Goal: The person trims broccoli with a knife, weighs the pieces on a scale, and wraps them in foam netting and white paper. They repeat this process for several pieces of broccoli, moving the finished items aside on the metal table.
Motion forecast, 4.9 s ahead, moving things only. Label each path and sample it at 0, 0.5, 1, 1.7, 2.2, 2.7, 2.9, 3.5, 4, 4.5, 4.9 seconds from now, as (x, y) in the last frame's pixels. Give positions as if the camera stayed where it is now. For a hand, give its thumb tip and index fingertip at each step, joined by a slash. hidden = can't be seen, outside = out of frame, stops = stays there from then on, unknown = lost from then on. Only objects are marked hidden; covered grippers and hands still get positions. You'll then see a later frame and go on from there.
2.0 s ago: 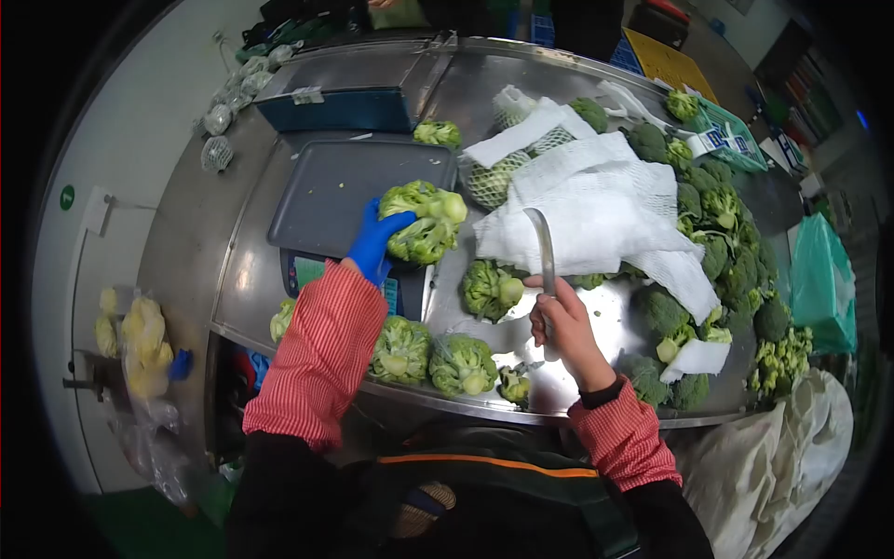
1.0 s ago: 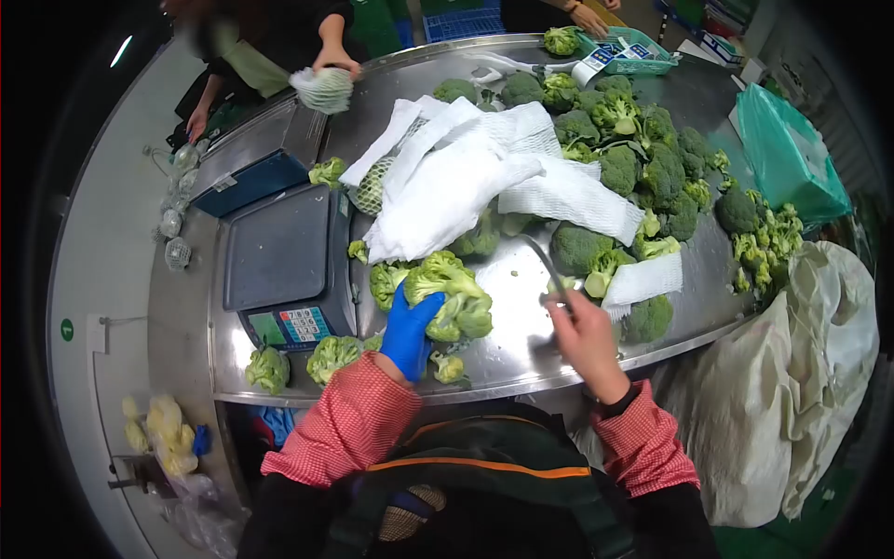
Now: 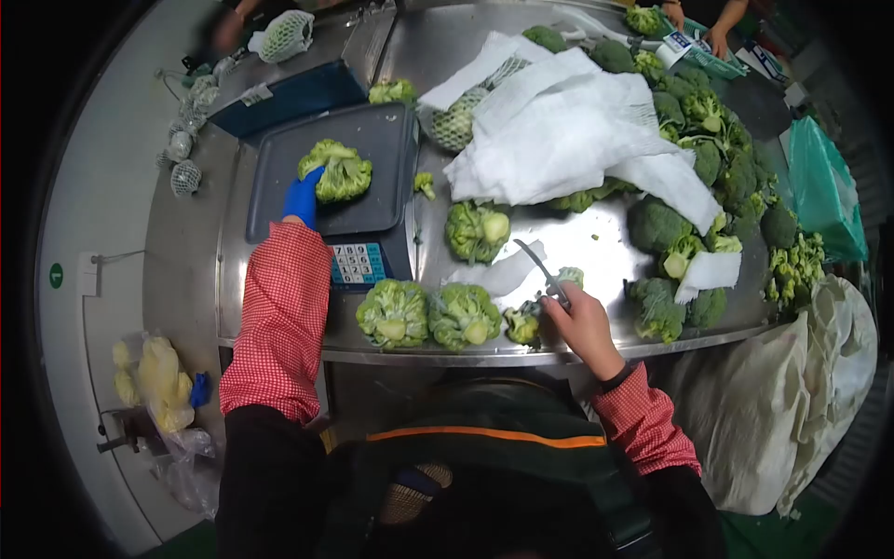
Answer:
curved knife: (545, 273) (560, 258) (578, 240) (616, 300) (596, 275) (570, 306) (565, 299) (567, 292) (585, 252) (497, 238) (417, 153)
broccoli head: (335, 170) (322, 194) stops
broccoli head: (464, 316) (457, 311) (516, 285) (530, 284) (516, 283) (515, 277) (518, 277) (514, 270) (499, 269) (457, 251) (389, 216)
left hand: (320, 171)/(318, 172) (333, 255)/(316, 233) (507, 281)/(518, 261) (532, 300)/(510, 245) (523, 306)/(500, 240) (526, 303)/(503, 235) (534, 310)/(511, 237) (533, 306)/(505, 232) (516, 311)/(482, 235) (470, 295)/(420, 231) (309, 189)/(283, 172)
right hand: (548, 302)/(557, 292) (470, 337)/(478, 307) (575, 281)/(567, 271) (618, 310)/(620, 298) (606, 303)/(612, 293) (605, 327)/(616, 323) (607, 319)/(616, 316) (601, 318)/(609, 316) (579, 291)/(573, 280) (484, 278)/(487, 266) (406, 196)/(411, 186)

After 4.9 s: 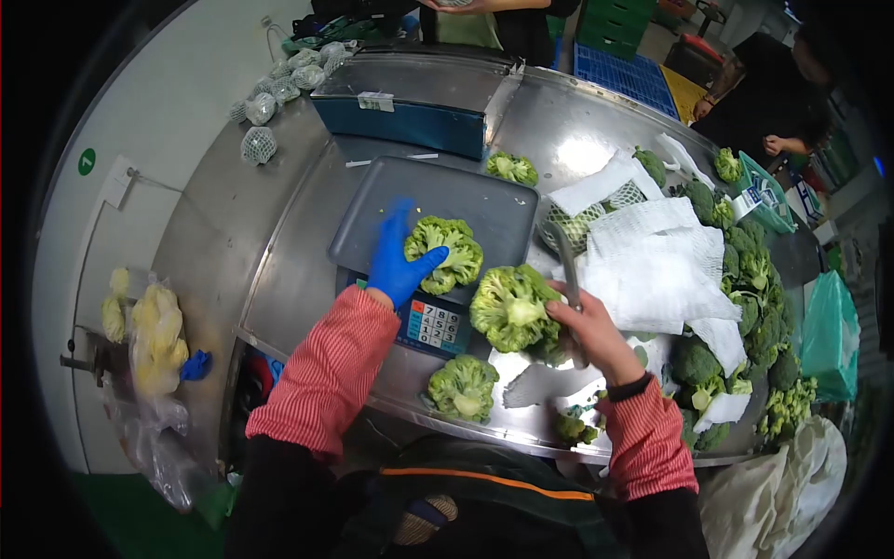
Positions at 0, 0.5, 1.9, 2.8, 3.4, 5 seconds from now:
curved knife: (567, 266) (573, 211) hidden hidden hidden hidden
broccoli head: (514, 307) (498, 267) (498, 267) (498, 267) (498, 267) (497, 257)
white foam net sleeve: hidden hidden (541, 426) (481, 319) (456, 257) (469, 251)
left hand: (440, 246)/(411, 212) (417, 239)/(393, 213) (554, 366)/(572, 374) (430, 321)/(418, 306) (412, 234)/(421, 235) (423, 246)/(449, 229)
right hand: (551, 304)/(545, 289) (574, 246)/(567, 249) (586, 384)/(593, 376) (540, 304)/(541, 305) (522, 240)/(521, 253) (507, 285)/(497, 284)

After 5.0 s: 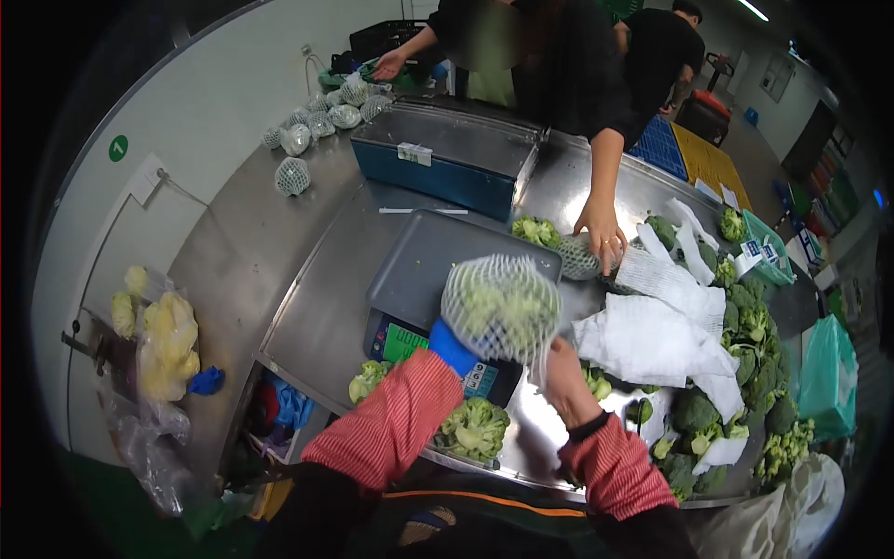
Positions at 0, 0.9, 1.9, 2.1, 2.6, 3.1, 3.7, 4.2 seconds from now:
broccoli head: (479, 307) (545, 231) (590, 220) (590, 220) hidden hidden hidden hidden
broccoli head: (528, 314) (575, 250) (609, 239) (609, 239) hidden hidden hidden hidden
broccoli head: (594, 383) (594, 383) (582, 383) (572, 391) (523, 323) (520, 324) (541, 352) (572, 434)
white foam net sleeve: (503, 307) (554, 251) (577, 222) stops
left hand: (463, 300)/(486, 286) (542, 223)/(528, 199) (550, 399)/(555, 402) (524, 435)/(531, 435) (503, 434)/(511, 438) (507, 326)/(499, 286) (522, 345)/(524, 325) (567, 429)/(569, 416)
right hand: (534, 339)/(524, 338) (586, 259)/(598, 252) (592, 391)/(611, 383) (580, 396)/(599, 383) (562, 358)/(586, 336) (624, 453)/(636, 449) (625, 450)/(639, 449) (643, 458)/(644, 450)

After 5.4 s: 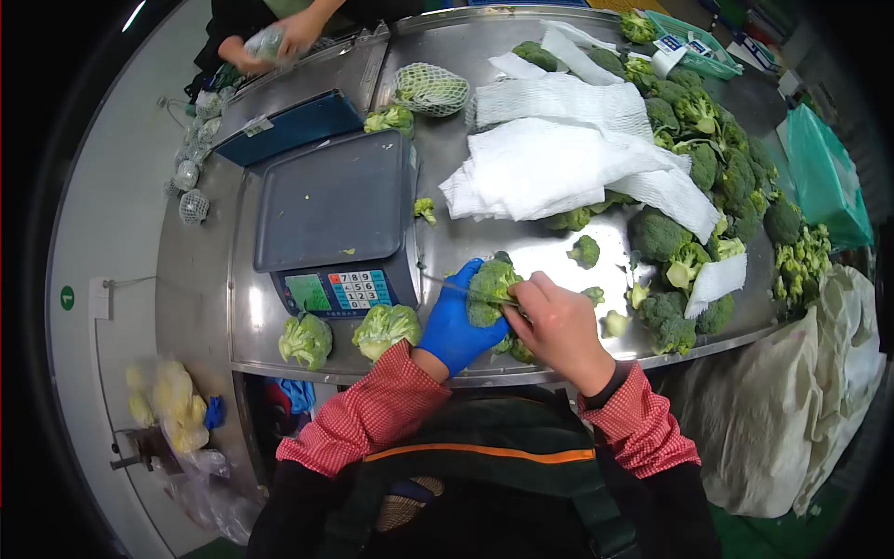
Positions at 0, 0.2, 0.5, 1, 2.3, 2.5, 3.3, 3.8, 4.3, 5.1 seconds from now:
curved knife: (472, 292) (554, 269) (527, 268) (391, 336) (565, 275) (594, 263) (475, 215) (548, 258) (556, 211) (422, 187)
broccoli head: (493, 293) (483, 302) (361, 217) (337, 228) (337, 228) (337, 228) (331, 239) (366, 300) (398, 351) (398, 351)
broccoli head: (386, 331) (386, 331) (386, 331) (374, 336) (500, 282) (483, 315) (433, 310) (433, 310) (386, 228) (331, 203)
small broccoli floret: (584, 252) (584, 252) (584, 252) (584, 252) (584, 252) (584, 252) (438, 247) (502, 293) (480, 253) (312, 212)
left hand: (506, 318)/(480, 260) (483, 315)/(462, 267) (355, 219)/(345, 201) (299, 294)/(287, 285) (493, 283)/(486, 258) (483, 315)/(459, 284) (327, 247)/(297, 211) (429, 356)/(409, 296) (395, 247)/(365, 203) (310, 224)/(307, 213)
right hand: (512, 309)/(519, 294) (525, 274)/(530, 284) (516, 301)/(523, 289) (394, 359)/(392, 309) (582, 297)/(576, 295) (586, 292)/(591, 282) (451, 258)/(458, 227) (512, 302)/(518, 286) (499, 270)/(511, 244) (349, 220)/(377, 210)

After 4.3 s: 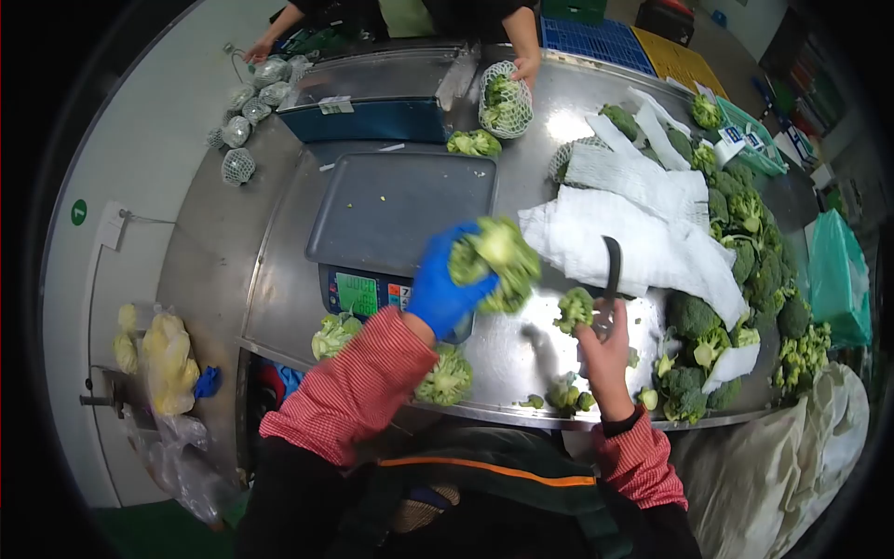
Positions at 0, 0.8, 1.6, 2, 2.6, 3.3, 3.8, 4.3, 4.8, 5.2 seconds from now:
curved knife: (612, 275) (497, 223) (521, 247) (511, 308) (544, 344) (544, 344) (544, 344) (544, 344) hidden hidden
broccoli head: (496, 264) (420, 216) stops
small broccoli floret: (574, 309) (430, 226) (400, 308) (400, 308) (396, 228) (398, 225) (398, 225) hidden hidden hidden
stack of white foam sleeves: (615, 240) (615, 240) (615, 240) (615, 240) (615, 240) (615, 240) (596, 250) (619, 288) (623, 304) (623, 304)
left hand: (493, 282)/(474, 231) (394, 231)/(387, 216) (359, 257)/(359, 248) (408, 338)/(403, 323) (359, 278)/(361, 261) (355, 241)/(355, 227) (507, 319)/(508, 299) (573, 324)/(563, 280) (573, 349)/(560, 297) (588, 316)/(579, 283)
right hand: (580, 326)/(594, 305) (449, 242)/(477, 240) (488, 264)/(494, 268) (495, 337)/(490, 313) (421, 249)/(410, 205) (496, 277)/(500, 243) (573, 285)/(581, 272) (601, 301)/(604, 296) (646, 307)/(657, 310) (616, 328)/(630, 336)

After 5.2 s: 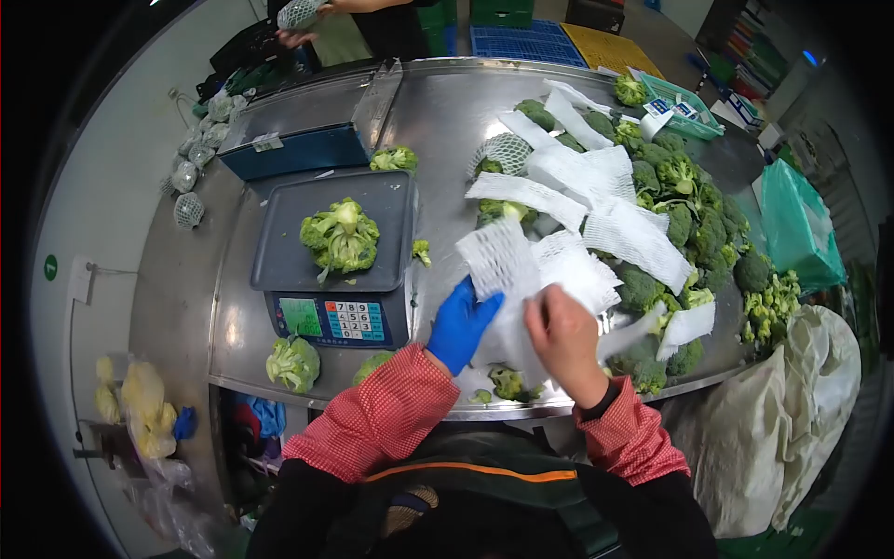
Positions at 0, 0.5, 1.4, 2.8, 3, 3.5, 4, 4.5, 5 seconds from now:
broccoli head: (339, 236) (339, 236) (339, 236) (333, 367) (334, 295) (333, 203) (344, 205) (357, 197) (446, 135)
white foam net sleeve: (503, 279) (426, 383) (349, 379) (327, 362) (343, 289) (341, 205) (348, 212) (358, 206) (446, 142)
left hand: (500, 298)/(490, 270) (438, 316)/(454, 307) (350, 300)/(360, 301) (314, 324)/(346, 319) (325, 282)/(353, 271) (332, 237)/(352, 251) (344, 232)/(324, 208) (353, 200)/(345, 177) (449, 132)/(427, 115)
right hand: (528, 305)/(545, 310) (457, 303)/(459, 305) (371, 373)/(365, 362) (381, 327)/(367, 342) (391, 259)/(368, 286) (387, 192)/(387, 206) (356, 213)/(378, 171) (365, 216)/(388, 166) (633, 289)/(637, 274)

